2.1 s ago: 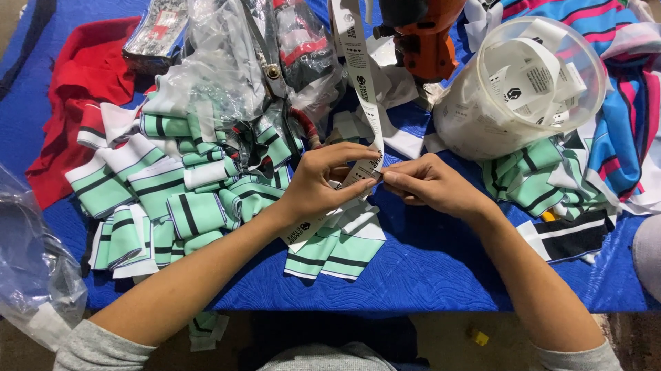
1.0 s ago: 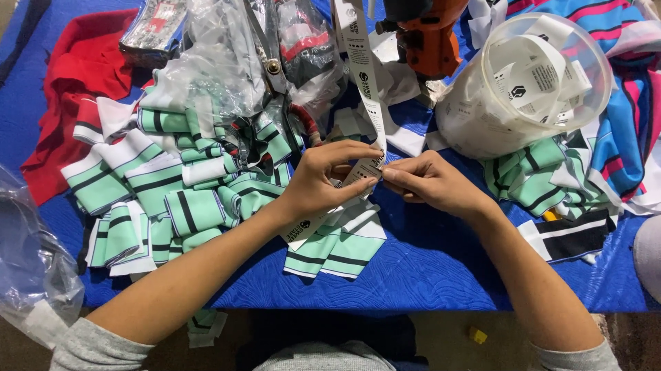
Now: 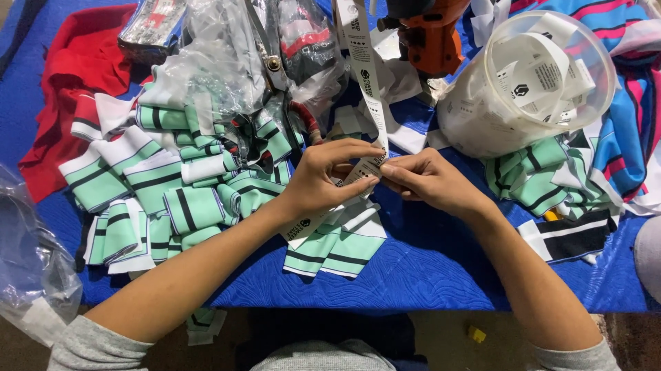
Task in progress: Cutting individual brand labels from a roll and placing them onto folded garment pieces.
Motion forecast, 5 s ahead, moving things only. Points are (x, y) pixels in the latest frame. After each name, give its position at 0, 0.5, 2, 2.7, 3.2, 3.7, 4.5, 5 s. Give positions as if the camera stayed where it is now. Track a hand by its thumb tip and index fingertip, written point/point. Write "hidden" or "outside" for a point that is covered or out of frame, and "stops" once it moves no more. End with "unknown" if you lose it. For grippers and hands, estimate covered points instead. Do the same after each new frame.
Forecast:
long white printed label ribbon: (369, 89) (369, 89) (359, 66) stops
cut white brand label: hidden hidden (328, 195) (383, 152) (375, 158) (388, 153) stops
small red-handled thread snips: hidden hidden (396, 155) (408, 167) stops
left hand: (376, 181)/(384, 149) (376, 182)/(384, 150) (343, 134)/(341, 101) (375, 176)/(377, 122) (372, 164)/(374, 134) (374, 169)/(379, 165) (375, 171)/(374, 174) (377, 172)/(373, 180)
right hand: (384, 171)/(386, 196) (381, 171)/(385, 197) (380, 155)/(386, 134) (411, 140)/(411, 113) (386, 155)/(384, 158) (405, 144)/(403, 125) (412, 136)/(400, 126) (413, 135)/(398, 130)

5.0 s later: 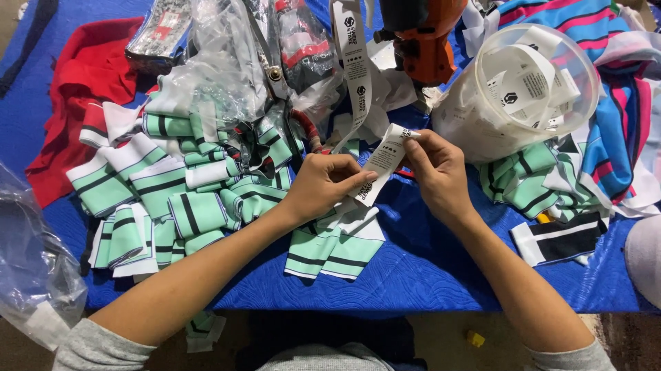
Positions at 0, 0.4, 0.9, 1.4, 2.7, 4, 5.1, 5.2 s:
long white printed label ribbon: (357, 78) (357, 78) (357, 78) (362, 84) (372, 99) (358, 97) (363, 94) (363, 94)
cut white brand label: (384, 162) (362, 179) (370, 173) (509, 99) hidden hidden hidden hidden
small red-handled thread snips: (404, 172) (404, 172) (404, 172) (404, 172) hidden (392, 160) (384, 171) (384, 171)
left hand: (375, 176)/(371, 184) (365, 163)/(365, 172) (357, 158)/(366, 183) (364, 162)/(358, 161) (384, 194)/(374, 178) (361, 161)/(365, 132) (369, 177)/(374, 143) (370, 177)/(374, 142)
right hand: (409, 141)/(395, 136) (373, 186)/(363, 169) (407, 168)/(373, 161) (497, 98)/(541, 95) (382, 159)/(378, 183) (397, 171)/(378, 168) (380, 165)/(392, 198) (380, 167)/(392, 199)

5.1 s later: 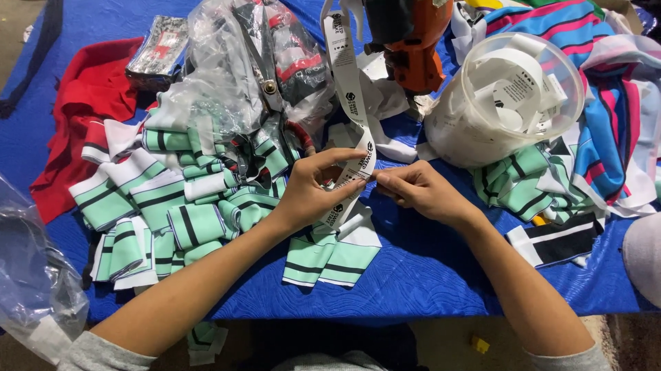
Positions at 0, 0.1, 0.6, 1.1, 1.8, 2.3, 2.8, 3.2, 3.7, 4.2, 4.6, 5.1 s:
long white printed label ribbon: (352, 105) (352, 105) (352, 104) (352, 102) (351, 102) (350, 102) (350, 100) (351, 100) (351, 100) (352, 102) (353, 102) (347, 86)
small red-handled thread snips: (376, 178) (376, 178) (375, 178) (375, 176) (375, 176) hidden hidden hidden hidden hidden hidden (378, 160)
left hand: (363, 185)/(366, 152) (363, 185)/(366, 151) (362, 184)/(367, 150) (363, 185)/(367, 154) (363, 186)/(367, 154) (366, 185)/(369, 151) (366, 185)/(370, 151) (366, 186)/(370, 151) (367, 188)/(371, 152) (367, 190)/(371, 154) (367, 191)/(371, 153) (361, 173)/(353, 135)
right hand: (372, 173)/(385, 205) (372, 175)/(385, 205) (374, 176)/(383, 206) (373, 174)/(385, 206) (373, 174)/(379, 204) (373, 174)/(385, 207) (372, 175)/(391, 207) (371, 175)/(392, 206) (372, 175)/(390, 206) (372, 173)/(390, 207) (372, 173)/(389, 206) (384, 160)/(368, 168)

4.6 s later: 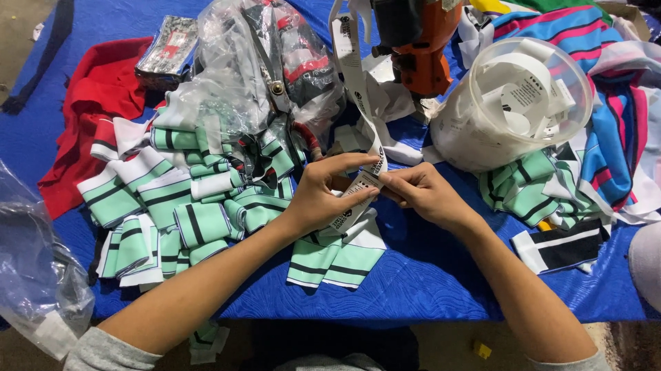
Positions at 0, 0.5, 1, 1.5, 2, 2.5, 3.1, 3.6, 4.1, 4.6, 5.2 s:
long white printed label ribbon: (360, 104) (355, 88) (355, 88) (355, 88) (364, 101) (371, 123) (367, 122) (367, 122) (364, 124) (368, 116) (362, 117)
cut white brand label: hidden (348, 185) (352, 171) (371, 175) hidden hidden hidden hidden hidden hidden hidden
small red-handled thread snips: hidden (385, 162) (394, 166) (405, 170) (415, 175) (415, 175) (415, 175) (398, 167) (422, 154) (414, 163) (398, 182)
left hand: (373, 193)/(378, 155) (367, 175)/(361, 137) (364, 171)/(361, 131) (377, 179)/(387, 149) (374, 182)/(362, 150) (389, 225)/(397, 191) (386, 225)/(389, 206) (379, 202)/(377, 172) (366, 188)/(373, 182) (362, 170)/(371, 147) (368, 173)/(367, 143)
right hand: (379, 175)/(395, 208) (390, 162)/(375, 170) (366, 190)/(380, 184) (375, 183)/(386, 178) (514, 110)/(510, 99) (494, 121)/(505, 109) (488, 141)/(516, 117) (399, 175)/(398, 159) (428, 150)/(421, 149) (383, 171)/(388, 173) (371, 203)/(373, 196)

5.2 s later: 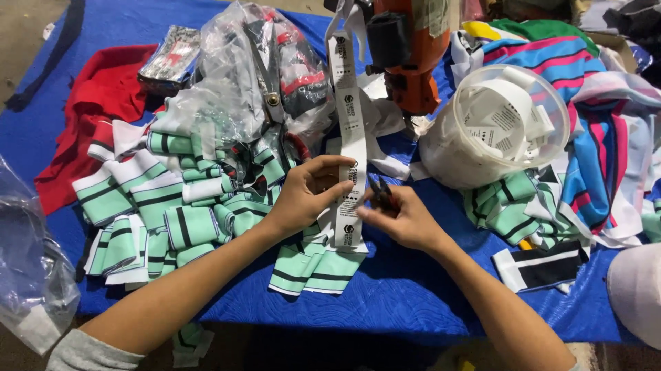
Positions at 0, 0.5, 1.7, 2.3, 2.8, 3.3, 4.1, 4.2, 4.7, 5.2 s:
long white printed label ribbon: (351, 132) (351, 144) (360, 160) (355, 159) (355, 159) (354, 161) (363, 155) stops
small red-handled thread snips: (383, 196) (382, 226) (401, 195) (399, 198) (401, 194) (386, 187) (380, 197) stops
left hand: (354, 185)/(355, 157) (348, 177)/(344, 146) (358, 205)/(365, 169) (359, 203)/(370, 189) (363, 203)/(369, 180) (358, 193)/(361, 168) (358, 203)/(371, 177) stops
right hand: (356, 214)/(360, 208) (359, 243)/(366, 244) (368, 203)/(372, 205) (369, 208)/(369, 210) (373, 200)/(369, 200) (396, 183)/(365, 184) (385, 200)/(384, 225) (382, 200)/(377, 220) (383, 201)/(379, 222) (379, 198)/(389, 226)

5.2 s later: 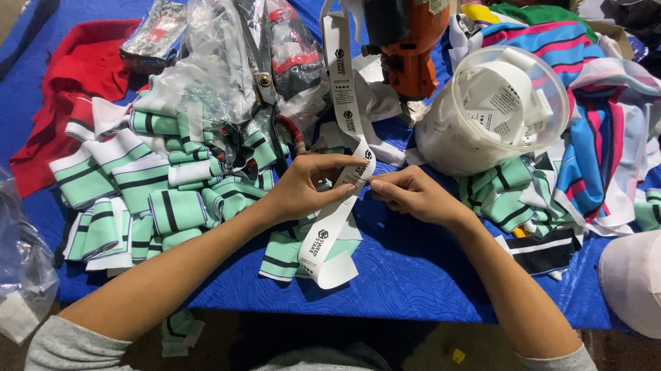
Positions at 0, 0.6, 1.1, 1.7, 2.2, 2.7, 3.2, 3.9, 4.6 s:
long white printed label ribbon: (356, 136) (344, 84) stops
longer cut white brand label: hidden (323, 178) (332, 223) stops
small red-handled thread snips: (370, 183) (384, 156) (379, 168) (373, 183) (373, 183) (373, 183) hidden hidden hidden
white fabric scrap: (384, 149) (384, 149) (384, 147) (374, 146) (370, 157) (366, 163) (367, 171) (375, 167) (370, 166)
left hand: (351, 192)/(364, 160) (350, 167)/(328, 110) (379, 182)/(394, 159) (352, 172)/(356, 166) (355, 171)/(356, 167) (350, 157)/(364, 142) (361, 176)/(372, 172) (357, 177)/(367, 167) (360, 170)/(359, 135)
right hand: (372, 183)/(383, 211) (391, 162)/(383, 133) (371, 168)/(376, 163) (384, 164)/(385, 157) (384, 166)/(378, 151) (387, 170)/(378, 172) (374, 167)/(374, 168) (380, 163)/(382, 150) (396, 149)/(408, 122)

